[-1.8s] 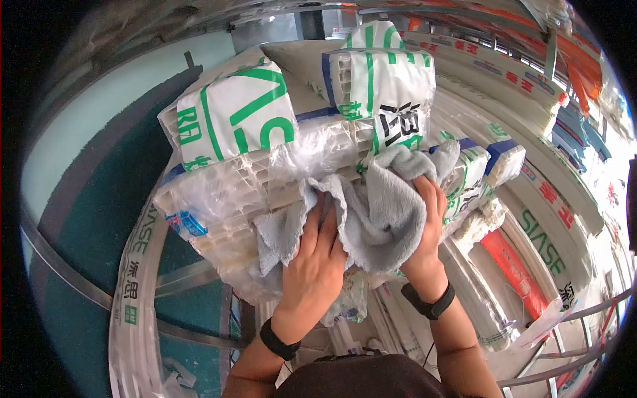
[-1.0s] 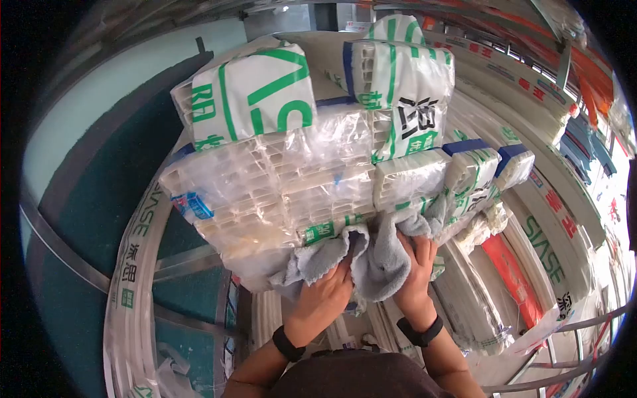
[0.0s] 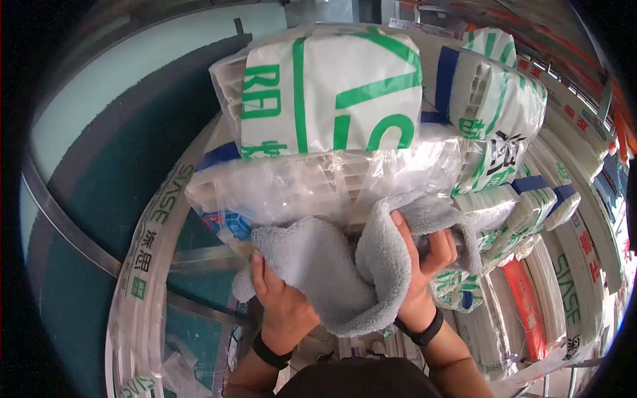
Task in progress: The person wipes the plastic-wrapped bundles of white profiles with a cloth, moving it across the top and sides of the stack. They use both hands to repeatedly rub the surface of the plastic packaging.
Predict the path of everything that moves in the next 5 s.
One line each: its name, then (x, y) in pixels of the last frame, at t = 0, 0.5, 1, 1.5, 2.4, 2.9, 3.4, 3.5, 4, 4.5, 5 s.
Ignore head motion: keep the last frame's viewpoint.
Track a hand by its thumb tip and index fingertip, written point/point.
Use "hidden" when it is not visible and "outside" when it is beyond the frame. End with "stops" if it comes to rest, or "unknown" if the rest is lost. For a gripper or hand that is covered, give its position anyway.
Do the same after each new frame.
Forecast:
gray fleece cleaning cloth: (350, 271) (361, 275) (365, 294) (439, 240) (430, 218) (412, 264) (377, 293) (374, 295) (336, 273) (335, 281) (349, 297)
left hand: (335, 284)/(319, 251) (355, 292)/(335, 258) (357, 304)/(350, 287) (390, 236)/(406, 199) (398, 237)/(417, 209) (377, 291)/(381, 273) (367, 315)/(368, 290) (360, 318)/(361, 293) (311, 274)/(256, 244) (326, 276)/(293, 240) (336, 311)/(330, 280)
right hand: (388, 245)/(385, 218) (387, 262)/(387, 240) (381, 293)/(384, 272) (492, 208)/(530, 172) (484, 195)/(490, 168) (435, 255)/(453, 232) (398, 292)/(393, 273) (395, 299)/(388, 279) (394, 249)/(395, 224) (364, 278)/(372, 253) (378, 308)/(380, 294)

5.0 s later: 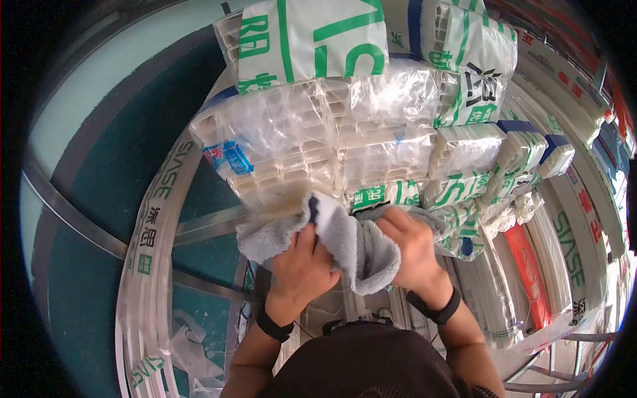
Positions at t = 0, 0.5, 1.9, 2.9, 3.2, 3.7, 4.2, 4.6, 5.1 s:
gray fleece cleaning cloth: (346, 239) (336, 154) (389, 98) (383, 138) (391, 80) (380, 97) (388, 162) (391, 193) (394, 213)
left hand: (335, 257)/(327, 222) (301, 168)/(222, 130) (310, 127)/(316, 63) (339, 185)/(352, 143) (322, 119)/(339, 64) (337, 135)/(347, 109) (353, 191)/(360, 178) (349, 221)/(356, 201) (358, 231)/(371, 204)
right hand: (375, 248)/(376, 232) (388, 138)/(409, 75) (486, 100)/(498, 63) (457, 143)/(459, 103) (499, 94)/(509, 46) (465, 82)/(467, 43) (459, 152)/(471, 116) (447, 176)/(459, 144) (438, 200)/(449, 169)

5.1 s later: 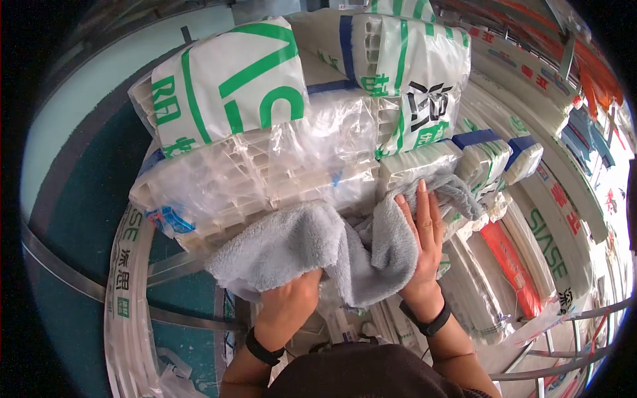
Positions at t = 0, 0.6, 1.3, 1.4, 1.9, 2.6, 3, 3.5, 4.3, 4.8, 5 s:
gray fleece cleaning cloth: (346, 249) (348, 282) (313, 246) (312, 245) (314, 247) (343, 269) (352, 289) (344, 225) (334, 278) (279, 280) (258, 266)
left hand: (313, 268)/(322, 240) (305, 298)/(318, 276) (278, 239)/(247, 207) (280, 242)/(254, 209) (290, 243)/(266, 212) (321, 287)/(330, 265) (326, 308)/(335, 296) (335, 250)/(332, 230) (333, 297)/(339, 271) (239, 311)/(224, 290) (225, 293)/(208, 267)
right hand: (392, 230)/(399, 198) (397, 268)/(391, 245) (394, 197)/(409, 159) (389, 200)/(411, 162) (385, 225)/(395, 190) (381, 260)/(381, 232) (391, 281)/(383, 261) (406, 191)/(433, 155) (383, 256)/(388, 225) (401, 237)/(420, 216) (376, 207)/(415, 187)

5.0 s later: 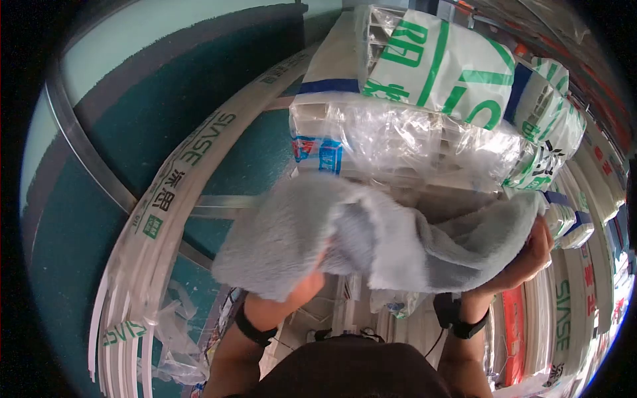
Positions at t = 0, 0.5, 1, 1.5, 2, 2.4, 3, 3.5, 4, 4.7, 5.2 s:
gray fleece cleaning cloth: (378, 239) (391, 213) (385, 231) (377, 255) (381, 262) (389, 182) (382, 224) (377, 239) (370, 254) (382, 228) (376, 249)
left hand: (310, 254)/(311, 221) (357, 246)/(364, 214) (358, 277)/(364, 247) (358, 280)/(363, 259) (356, 291)/(346, 250) (367, 224)/(370, 182) (357, 260)/(361, 232) (354, 267)/(357, 237) (350, 278)/(354, 250) (362, 248)/(365, 208) (358, 275)/(365, 243)
right hand: (497, 224)/(531, 219) (418, 205)/(441, 166) (409, 223)/(427, 192) (410, 253)/(415, 224) (429, 260)/(460, 237) (432, 178)/(443, 135) (419, 215)/(423, 184) (414, 232)/(415, 203) (404, 256)/(413, 229) (422, 211)/(437, 179) (412, 243)/(412, 212)

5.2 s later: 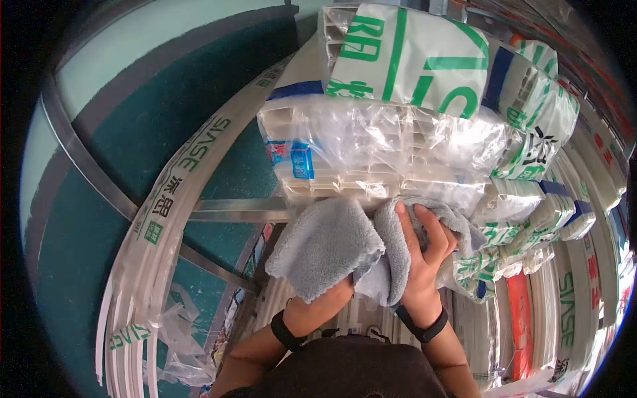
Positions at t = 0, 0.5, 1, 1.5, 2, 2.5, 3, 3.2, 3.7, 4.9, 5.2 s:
gray fleece cleaning cloth: (363, 247) (368, 270) (353, 225) (350, 236) (352, 255) (357, 272) (371, 177) (367, 189) (363, 219) (357, 252) (358, 269)
left hand: (349, 273)/(353, 241) (357, 297)/(353, 267) (368, 245)/(368, 206) (373, 259)/(368, 217) (360, 274)/(365, 244) (352, 297)/(348, 258) (339, 222)/(333, 217) (344, 249)/(350, 231) (351, 262)/(348, 250) (343, 283)/(353, 252) (360, 297)/(349, 257)
right hand: (399, 240)/(396, 209) (401, 261)/(397, 232) (388, 218)/(376, 180) (386, 233)/(372, 190) (386, 253)/(374, 215) (401, 266)/(402, 237) (399, 169)/(405, 122) (396, 182)/(400, 135) (388, 223)/(386, 183) (378, 253)/(380, 215) (391, 265)/(388, 232)

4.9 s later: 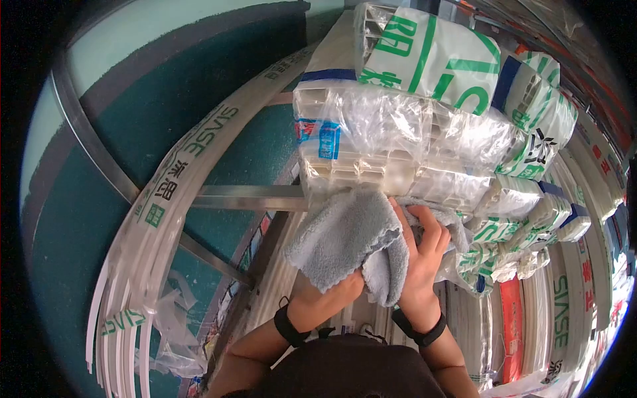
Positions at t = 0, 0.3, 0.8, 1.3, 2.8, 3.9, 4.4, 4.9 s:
gray fleece cleaning cloth: (366, 239) (368, 255) (397, 146) (381, 162) (371, 246) (398, 181) (393, 212) (387, 233)
left hand: (349, 271)/(361, 240) (366, 284)/(358, 243) (394, 169)/(374, 113) (378, 207)/(384, 168) (329, 236)/(316, 215) (367, 189)/(374, 164) (368, 209)/(374, 189) (358, 231)/(359, 226)
right hand: (388, 240)/(394, 201) (400, 251)/(400, 217) (441, 150)/(461, 101) (412, 184)/(420, 141) (409, 257)/(408, 237) (420, 180)/(425, 154) (396, 219)/(407, 200) (401, 238)/(410, 217)

